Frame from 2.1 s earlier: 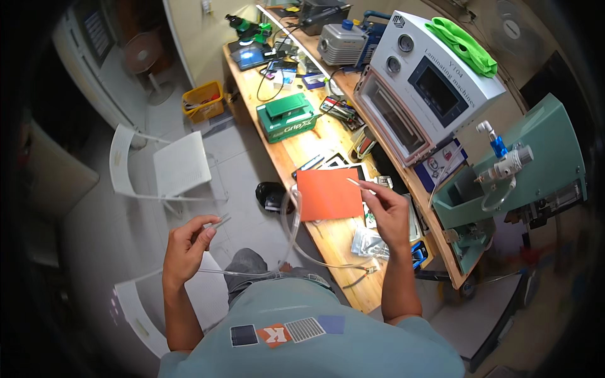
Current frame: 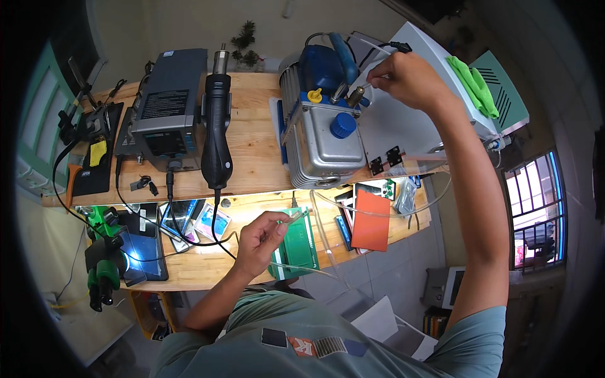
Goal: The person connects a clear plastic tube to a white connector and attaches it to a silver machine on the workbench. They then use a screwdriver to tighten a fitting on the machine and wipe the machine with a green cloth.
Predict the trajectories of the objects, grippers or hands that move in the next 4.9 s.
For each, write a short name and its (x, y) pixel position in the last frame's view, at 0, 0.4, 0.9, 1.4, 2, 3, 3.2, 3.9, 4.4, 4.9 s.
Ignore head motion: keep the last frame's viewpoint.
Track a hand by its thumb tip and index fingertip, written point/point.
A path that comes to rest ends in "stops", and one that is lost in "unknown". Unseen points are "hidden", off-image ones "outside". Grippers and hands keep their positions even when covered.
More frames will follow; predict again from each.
long thin clear plastic tube: (378, 215) (375, 230) (402, 265) (404, 283) (389, 291) (375, 289) (371, 284) (396, 298) (392, 224) (390, 231)
white tube connector: hidden hidden hidden hidden (345, 236) (368, 237) (375, 229) (420, 251) (413, 266) (414, 276)
short thick clear plastic tube: (321, 232) (355, 234) hidden hidden (370, 203) (392, 199) (383, 181) (400, 229) (408, 261) (406, 274)
left hand: (283, 228)/(289, 223) (299, 231)/(305, 226) (355, 224)/(357, 214) (368, 221)/(377, 211) (363, 210)/(376, 197) (383, 211)/(398, 187) (382, 192)/(390, 175) (410, 234)/(422, 208) (406, 271)/(416, 260) (397, 278)/(412, 269)
right hand: (378, 81)/(373, 77) (420, 134)/(415, 133) (450, 208)/(441, 196) (457, 226)/(448, 214) (442, 233)/(432, 221) (398, 236)/(386, 239) (401, 238)/(385, 234) (426, 258)/(413, 253) (414, 276)/(412, 263) (411, 284)/(412, 271)

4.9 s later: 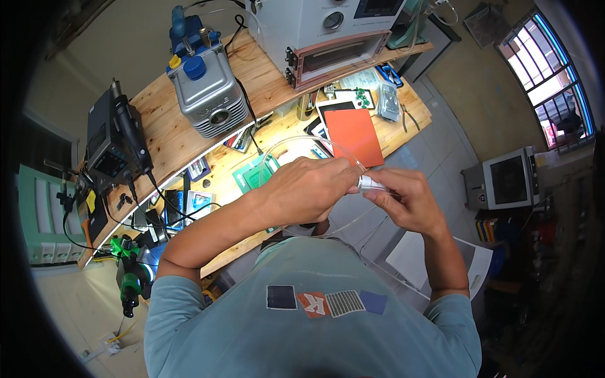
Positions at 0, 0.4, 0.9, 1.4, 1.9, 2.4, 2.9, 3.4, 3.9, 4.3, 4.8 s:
long thin clear plastic tube: (302, 137) (307, 142) (334, 127) (364, 219) (363, 228) (349, 147) (374, 199) (258, 237) (279, 172) (166, 171) (192, 161)
white tube connector: (369, 183) (374, 185) (387, 178) (387, 184) (385, 190) (427, 194) (465, 210) (394, 199) (331, 203) (332, 182) (320, 110)
short thick clear plastic tube: (354, 183) (356, 187) (367, 172) (370, 179) (371, 185) (349, 176) (431, 218) (412, 243) (323, 241) (212, 238) (160, 214)
left hand: (345, 191)/(359, 174) (354, 189)/(367, 176) (366, 181)/(366, 169) (370, 184)/(364, 176) (366, 195)/(355, 185) (347, 183)/(349, 177) (424, 227)/(425, 215) (416, 235)/(408, 227) (340, 233)/(316, 223) (226, 248)/(211, 216) (176, 214)/(179, 199)
right hand: (369, 195)/(362, 177) (376, 196)/(372, 176) (374, 189)/(381, 169) (376, 192)/(383, 177) (377, 201)/(382, 188) (418, 202)/(422, 201) (459, 222)/(452, 204) (407, 207)/(380, 187) (343, 220)/(323, 190) (338, 186)/(317, 170) (328, 114)/(309, 91)

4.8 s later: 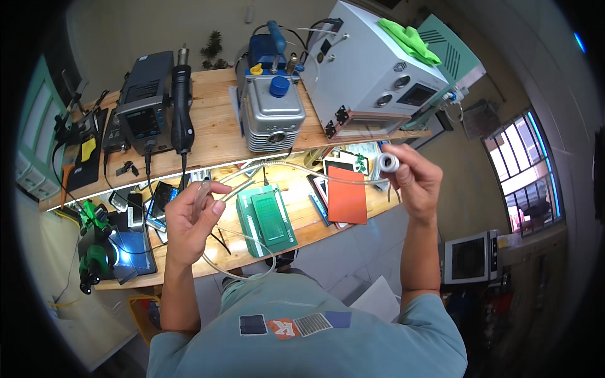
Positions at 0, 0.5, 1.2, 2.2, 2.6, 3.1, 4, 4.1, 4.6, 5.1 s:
long thin clear plastic tube: (274, 163) (264, 134) (254, 138) (261, 135) (249, 140) (226, 168) (328, 221) (328, 233) (341, 233) (341, 235)
white tube connector: (389, 163) (312, 52) (297, 53) (300, 50) (297, 53) (333, 170) (362, 189) (358, 197) (366, 197) (368, 197)
short thick clear plastic tube: (200, 198) (208, 198) (210, 197) (240, 177) (237, 176) (276, 186) (302, 160) (294, 156) (323, 183) (319, 190)
left hand: (222, 204)/(227, 192) (228, 200)/(231, 189) (231, 198)/(233, 189) (230, 186)/(242, 190) (233, 185)/(245, 183) (264, 187)/(277, 208) (293, 161)/(307, 166) (292, 166)/(303, 168) (312, 178)/(316, 173) (326, 190)/(323, 183)
right hand: (396, 167)/(383, 148) (313, 52)/(317, 51) (303, 52)/(301, 48) (303, 48)/(300, 44) (300, 49)/(296, 46) (338, 177)/(331, 161) (363, 200)/(354, 179) (355, 209)/(348, 187) (371, 205)/(361, 189) (369, 203)/(361, 191)

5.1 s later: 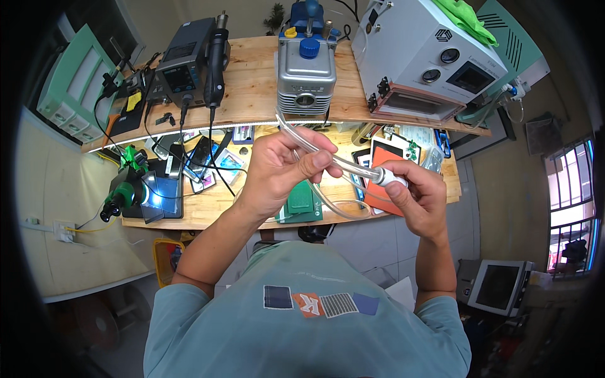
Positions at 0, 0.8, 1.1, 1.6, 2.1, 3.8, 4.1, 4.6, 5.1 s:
long thin clear plastic tube: (340, 212) (322, 216) (264, 176) (288, 165) (303, 195) (403, 65) (387, 61) (380, 64) (376, 73)
white tube connector: (387, 178) (389, 188) (380, 201) (380, 222) (384, 228) (515, 76) (499, 63) (497, 66) (497, 68)
short thick clear plastic tube: (326, 156) (340, 169) (331, 187) (361, 221) (369, 227) (500, 52) (484, 41) (480, 45) (479, 47)
left hand: (326, 154)/(331, 148) (305, 141)/(286, 98) (348, 204)/(352, 188) (360, 231)/(338, 232) (367, 239)/(349, 236) (353, 31)/(350, 28) (350, 29)/(347, 27) (351, 26)/(351, 26) (354, 27)/(355, 26)
right hand: (386, 185)/(381, 169) (390, 192)/(387, 188) (384, 202)/(384, 210) (376, 236)/(385, 223) (385, 237)/(391, 236) (519, 81)/(512, 73) (502, 65)/(496, 56) stops

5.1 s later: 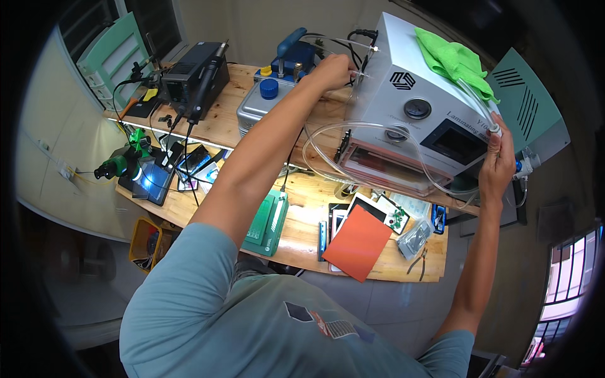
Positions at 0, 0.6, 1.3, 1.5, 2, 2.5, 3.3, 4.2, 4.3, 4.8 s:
long thin clear plastic tube: (352, 124) (358, 131) (354, 140) (352, 125) (348, 145) (356, 133) (326, 145) (326, 182) (328, 183) (330, 188)
white tube connector: (495, 131) (502, 130) (499, 130) (499, 130) (496, 134) (493, 126) (285, 228) (235, 228) (233, 227) (232, 223)
short thick clear plastic tube: (476, 103) (483, 102) (481, 102) (480, 104) (477, 104) (475, 99) (288, 177) (242, 197) stops
left hand: (351, 72)/(353, 72) (355, 74)/(354, 70) (354, 74)/(357, 71) (347, 70)/(348, 71) (346, 76)/(350, 76) (348, 73)/(350, 70) (257, 170)/(283, 152) (236, 189)/(250, 176) stops
right hand: (497, 131)/(494, 115) (502, 131)/(497, 117) (499, 132)/(496, 118) (499, 131)/(495, 117) (497, 136)/(495, 117) (495, 130)/(494, 116) (274, 230)/(296, 213) (225, 229)/(240, 220) (224, 228)/(238, 218) (223, 225)/(236, 215)

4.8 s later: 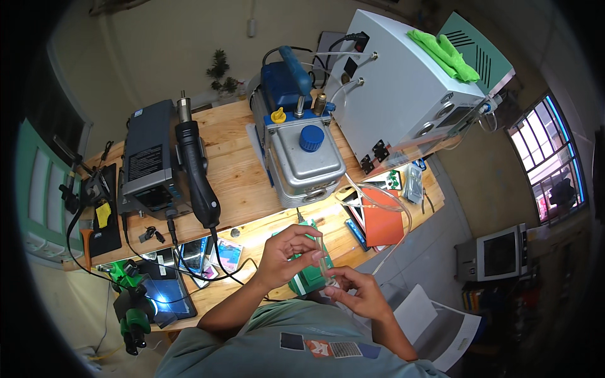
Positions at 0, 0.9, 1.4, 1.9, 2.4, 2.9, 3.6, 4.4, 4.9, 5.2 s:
long thin clear plastic tube: (395, 198) (399, 178) (400, 180) (402, 179) (402, 177) (407, 184) (403, 181) (397, 182) stops
white tube connector: (331, 283) (339, 269) (346, 275) (340, 265) (342, 260) (344, 263) (349, 271) (341, 271) (343, 282) (343, 281)
short thick clear plastic tube: (320, 255) (315, 239) (334, 242) (321, 227) (318, 223) (322, 230) (324, 233) (336, 227) (326, 243) (323, 243)
left hand: (317, 254)/(317, 234) (306, 233)/(301, 209) (333, 256)/(337, 229) (327, 247)/(327, 229) (322, 240)/(324, 221) (316, 238)/(327, 229) (327, 247)/(330, 231) (336, 255)/(346, 237) (316, 238)/(325, 206) (315, 239)/(318, 204)
right hand: (326, 291)/(326, 274) (344, 283)/(346, 262) (348, 289)/(349, 273) (352, 287)/(353, 271) (358, 283)/(359, 269) (366, 296)/(369, 276) (362, 291)/(365, 271) (342, 291)/(344, 272) (339, 300)/(340, 282) (341, 297)/(342, 279)

